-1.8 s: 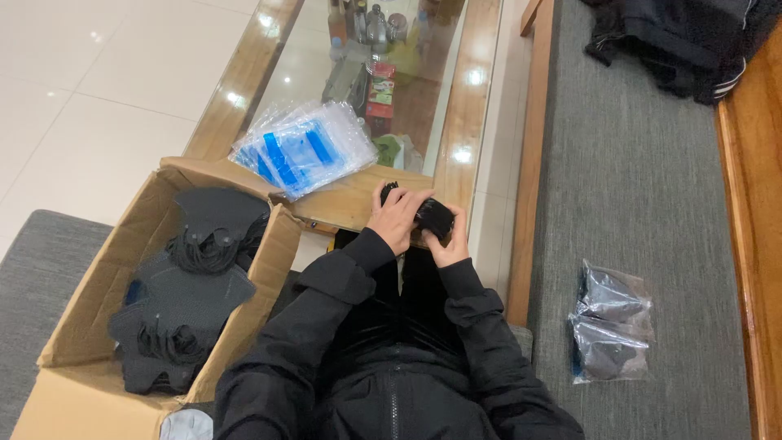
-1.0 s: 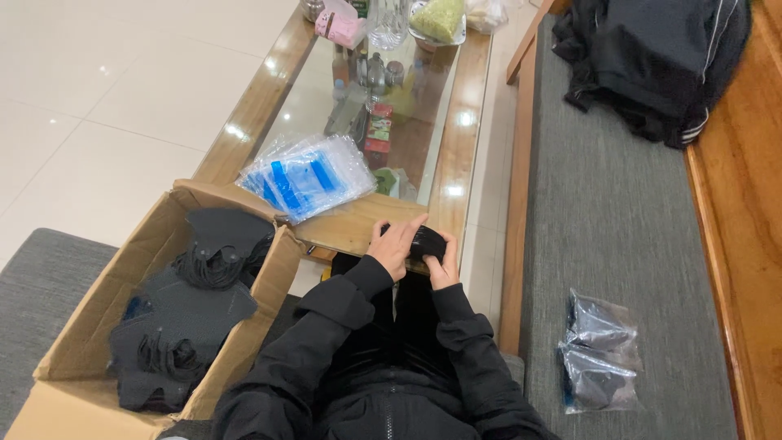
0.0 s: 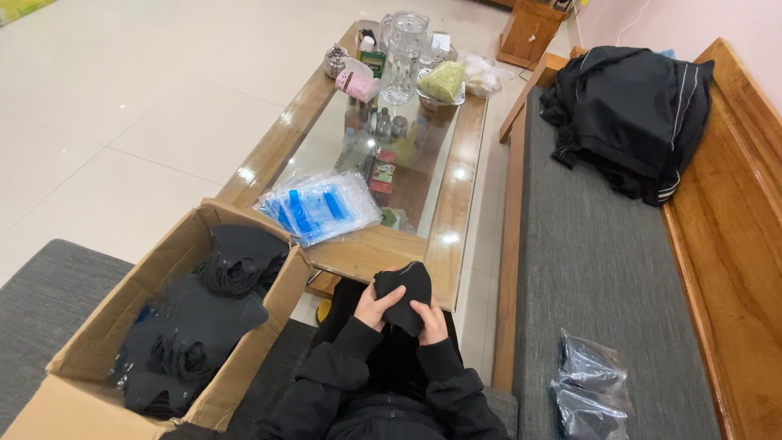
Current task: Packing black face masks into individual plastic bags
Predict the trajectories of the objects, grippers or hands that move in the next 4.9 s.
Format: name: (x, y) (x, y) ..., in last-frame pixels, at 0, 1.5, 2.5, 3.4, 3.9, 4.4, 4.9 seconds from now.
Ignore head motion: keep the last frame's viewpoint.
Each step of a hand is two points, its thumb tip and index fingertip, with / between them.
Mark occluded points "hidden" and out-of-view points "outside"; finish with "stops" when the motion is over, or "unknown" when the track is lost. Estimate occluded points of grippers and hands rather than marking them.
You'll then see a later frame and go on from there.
stack of black face masks: (403, 296) (421, 297) (426, 290) (425, 291) (427, 287) (406, 312) (401, 312)
clear plastic bag with blue print: (330, 207) (340, 219) (380, 258) (394, 257) (406, 261) (386, 290) (385, 301)
left hand: (407, 289)/(395, 268) (351, 250)/(363, 232) (396, 277)/(393, 276) (411, 290)/(408, 287) (418, 303)/(417, 292) (386, 305)/(382, 295) (389, 317)/(383, 304)
right hand: (410, 300)/(417, 284) (426, 299)/(440, 299) (423, 294)/(439, 284) (418, 295)/(429, 282) (420, 283)/(431, 287) (413, 302)/(416, 300) (409, 317)/(420, 308)

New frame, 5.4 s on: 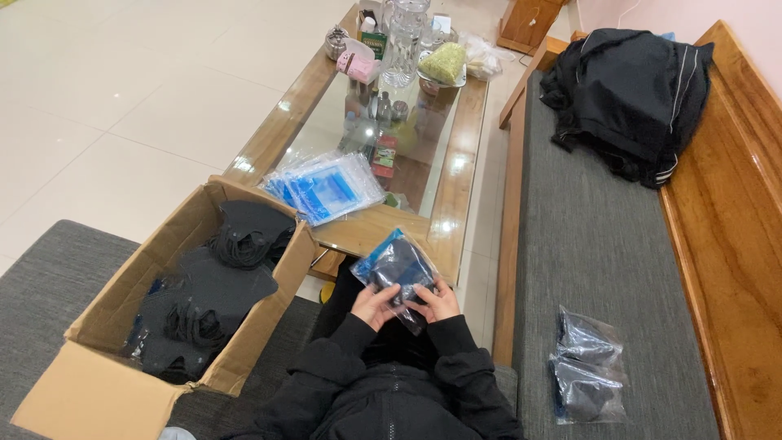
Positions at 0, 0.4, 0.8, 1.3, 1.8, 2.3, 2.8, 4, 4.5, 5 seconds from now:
stack of black face masks: (401, 270) (421, 277) (406, 304) (405, 270) (423, 247) (428, 248) (436, 252) (561, 361) (572, 373) (574, 372)
clear plastic bag with blue print: (396, 270) (417, 277) (407, 306) (405, 271) (424, 244) (429, 244) (439, 246) (571, 363) (582, 374) (585, 374)
left hand: (402, 285)/(395, 279) (375, 267)/(386, 256) (406, 299)/(404, 284) (396, 265)/(395, 253) (407, 255)/(405, 228) (411, 251)/(409, 232) (408, 256)/(406, 232) (387, 309)/(390, 291) stops
right hand: (412, 285)/(422, 273) (440, 280)/(446, 265) (421, 295)/(425, 276) (405, 286)/(437, 258) (419, 261)/(447, 225) (426, 259)/(453, 227) (436, 261)/(458, 239) (559, 364)/(582, 380) (570, 372)/(598, 396) (584, 374)/(629, 404)

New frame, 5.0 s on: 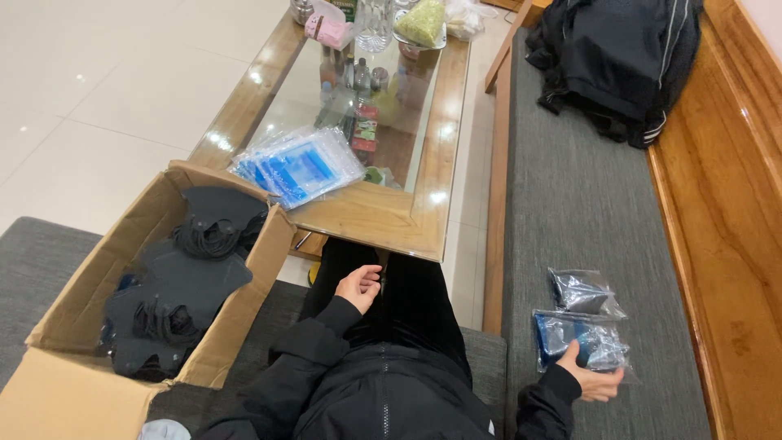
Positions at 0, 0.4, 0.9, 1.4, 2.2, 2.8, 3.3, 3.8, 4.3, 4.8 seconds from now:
stack of black face masks: (219, 219) (219, 219) (219, 219) (219, 219) (221, 209) (227, 205) (221, 191) (183, 150) (388, 258) (393, 257)
left hand: (377, 284)/(381, 269) (364, 281)/(364, 261) (184, 276)/(159, 242) (189, 220)/(152, 193) (236, 243)/(221, 197) (224, 222)/(222, 193) (220, 207)/(218, 185) (261, 200)/(266, 177) (377, 256)/(384, 243) (394, 303)/(387, 230)
right hand: (577, 341)/(621, 368) (485, 277)/(512, 268) (400, 296)/(396, 289) (399, 296)/(395, 290) (402, 295)/(396, 289) (402, 294)/(397, 288) (402, 292)/(396, 286) (402, 276)/(384, 276) (427, 245)/(383, 255) (407, 260)/(414, 244)

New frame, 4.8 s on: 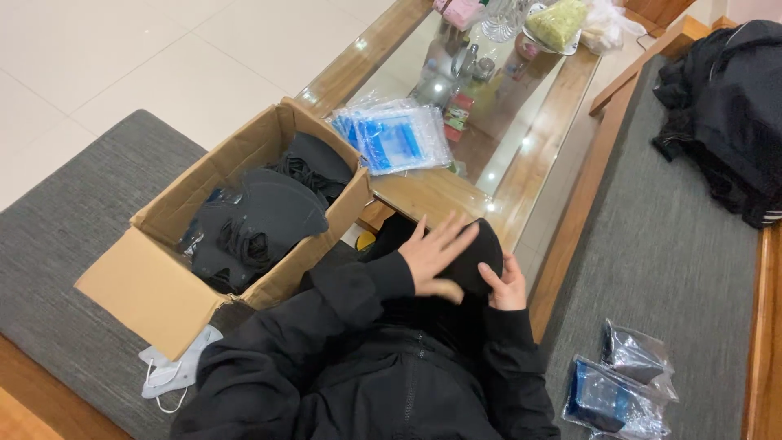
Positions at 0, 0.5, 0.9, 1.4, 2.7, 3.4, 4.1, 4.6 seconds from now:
stack of black face masks: (473, 257) (475, 224) (475, 218) (477, 221) (428, 242) (426, 234) (432, 236) (433, 235)
black face mask: hidden hidden hidden hidden (455, 240) (493, 229) stops
left hand: (462, 302)/(480, 228) (466, 228)/(479, 204) (470, 224)/(489, 198) (458, 261)/(450, 233) (440, 258)/(429, 245) (439, 253)/(432, 247) (443, 248)/(432, 234) (443, 251)/(423, 233)
right hand: (480, 263)/(491, 249) (475, 233)/(489, 221) (475, 232)/(490, 217) (480, 235)/(499, 226) (453, 263)/(455, 254) (502, 243)/(503, 246) (489, 247)/(499, 242) (454, 251)/(470, 235)

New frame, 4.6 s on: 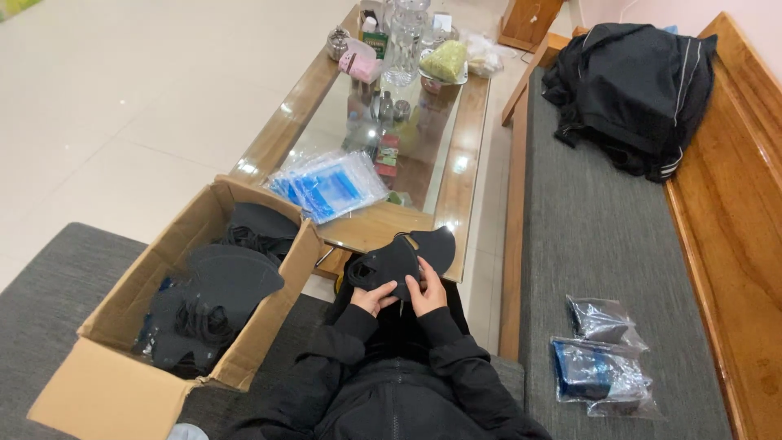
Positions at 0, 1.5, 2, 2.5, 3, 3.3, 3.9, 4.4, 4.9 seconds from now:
black face mask: hidden (407, 255) (433, 249) stops
right hand: (408, 276)/(419, 257) (425, 264)/(428, 261) (446, 260)/(449, 261) (442, 262)/(451, 255) (429, 264)/(430, 255) (407, 274)/(412, 255) (405, 277)/(412, 256) (400, 278)/(403, 274) (415, 263)/(421, 257)

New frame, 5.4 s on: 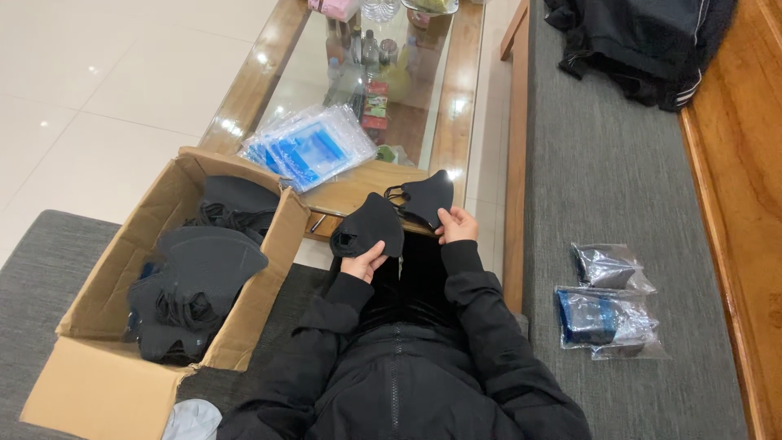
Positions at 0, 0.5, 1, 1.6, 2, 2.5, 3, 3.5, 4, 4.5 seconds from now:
black face mask: hidden hidden hidden hidden hidden hidden (384, 226) (386, 220) (427, 199) (428, 205)
right hand: (440, 210)/(444, 210) (442, 215)/(453, 209) (446, 211)/(459, 202) (395, 243)/(406, 217) (394, 245)/(403, 216) (391, 225)/(395, 201) (388, 233)/(393, 227) (396, 236)/(398, 230) (433, 217)/(437, 212) (448, 217)/(454, 214)

